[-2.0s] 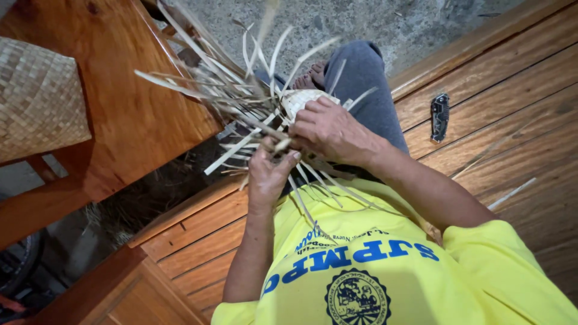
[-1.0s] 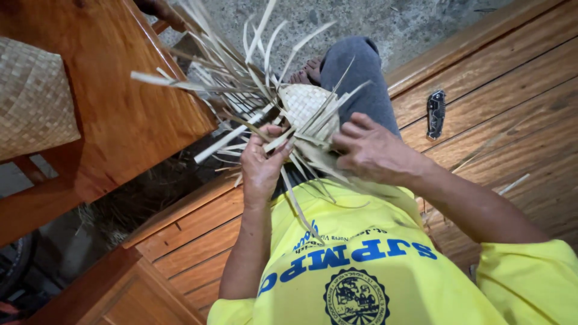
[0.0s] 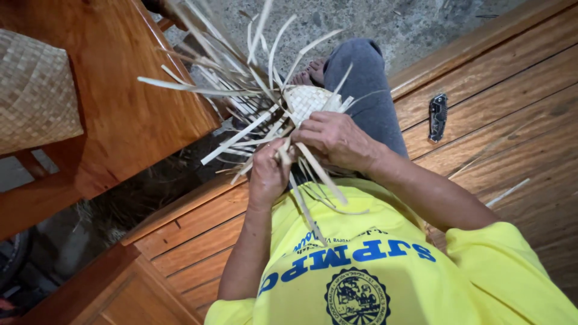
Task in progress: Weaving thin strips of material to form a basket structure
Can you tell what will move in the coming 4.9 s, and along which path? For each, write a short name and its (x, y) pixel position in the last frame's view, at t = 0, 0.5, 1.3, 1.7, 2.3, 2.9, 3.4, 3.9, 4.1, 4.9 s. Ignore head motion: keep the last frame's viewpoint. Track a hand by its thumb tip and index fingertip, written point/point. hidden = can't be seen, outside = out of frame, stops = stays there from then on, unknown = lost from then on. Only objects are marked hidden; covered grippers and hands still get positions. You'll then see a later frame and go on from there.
left hand: (293, 151)/(294, 147) (297, 150)/(296, 147) (283, 165)/(281, 154) (277, 160)/(280, 159) (280, 156)/(279, 158) (280, 151)/(283, 153) (280, 158)/(287, 151) (284, 151)/(292, 146) (286, 152)/(290, 153) (290, 148)/(292, 144)
right hand: (300, 144)/(297, 141) (299, 145)/(305, 136) (292, 139)/(293, 130) (282, 165)/(283, 162) (300, 136)/(319, 140) (293, 155)/(302, 145) (286, 152)/(282, 144) (291, 149)/(282, 144) (285, 146)/(286, 138) (303, 166)/(296, 161)

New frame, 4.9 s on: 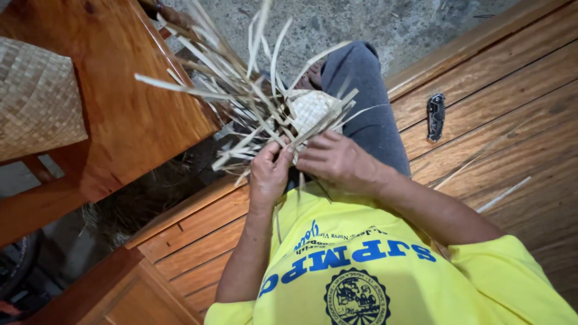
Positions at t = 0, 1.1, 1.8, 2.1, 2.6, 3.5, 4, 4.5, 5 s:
left hand: (290, 151)/(292, 146) (292, 148)/(294, 147) (295, 150)/(297, 144) (295, 151)/(298, 152) (293, 150)/(292, 148) (294, 145)/(296, 140) (303, 147)/(286, 139) (296, 151)/(293, 147) (288, 138)/(290, 153)
right hand: (302, 168)/(295, 163) (315, 149)/(299, 138) (306, 158)/(297, 152) (306, 147)/(298, 143) (299, 141)/(315, 135) (302, 153)/(305, 150) (308, 156)/(306, 149) (313, 155)/(313, 149) (297, 146)/(292, 137)

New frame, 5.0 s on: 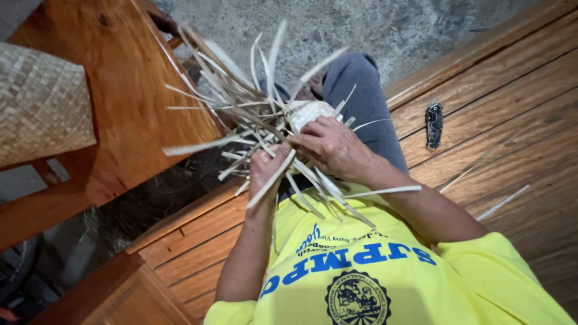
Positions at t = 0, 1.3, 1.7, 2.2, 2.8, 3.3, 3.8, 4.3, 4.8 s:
left hand: (290, 143)/(292, 158) (283, 166)/(281, 164) (282, 158)/(284, 163) (285, 161)/(284, 157) (287, 162)/(282, 154) (285, 168)/(285, 160) (286, 162)/(292, 158) (286, 165)/(291, 169) (291, 162)/(293, 171)
right hand: (299, 151)/(294, 141) (288, 155)/(308, 155) (316, 117)/(325, 110) (298, 163)/(302, 159) (294, 164)/(300, 159) (287, 166)/(283, 159) (293, 170)/(287, 164) (286, 163)/(297, 157) (304, 169)/(313, 167)

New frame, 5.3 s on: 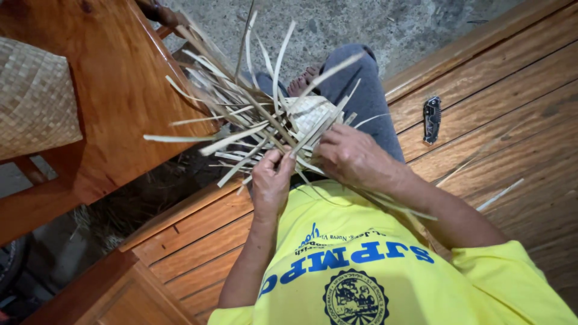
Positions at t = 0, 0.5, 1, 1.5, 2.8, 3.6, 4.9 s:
partly woven basket with loose strips: (296, 126) (294, 127) (293, 129) (292, 129) (298, 128) (308, 136) (319, 144)
left hand: (292, 157)/(294, 161) (301, 160)/(298, 156) (293, 155)/(298, 154) (290, 154)/(292, 161) (292, 156)/(293, 159) (315, 170)/(307, 158) (312, 154)/(312, 152)
right hand: (319, 159)/(323, 157) (294, 151)/(291, 142) (306, 167)/(297, 162) (288, 147)/(299, 140) (301, 169)/(299, 164) (321, 161)/(324, 159) (320, 202)/(309, 196)

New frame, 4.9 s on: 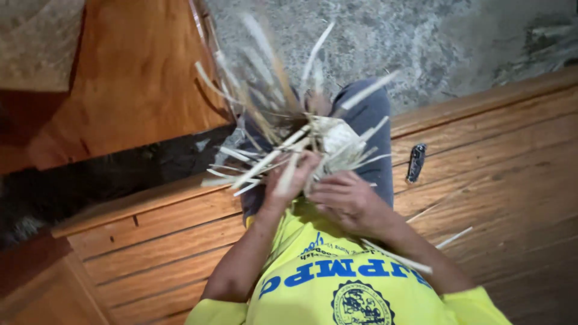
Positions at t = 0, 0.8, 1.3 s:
partly woven basket with loose strips: (322, 151) (298, 144) (297, 141)
left hand: (314, 161)/(314, 159) (280, 177)/(281, 179) (280, 178)/(286, 176)
right hand: (322, 207)/(311, 200) (316, 193)/(306, 183) (280, 184)/(285, 182)

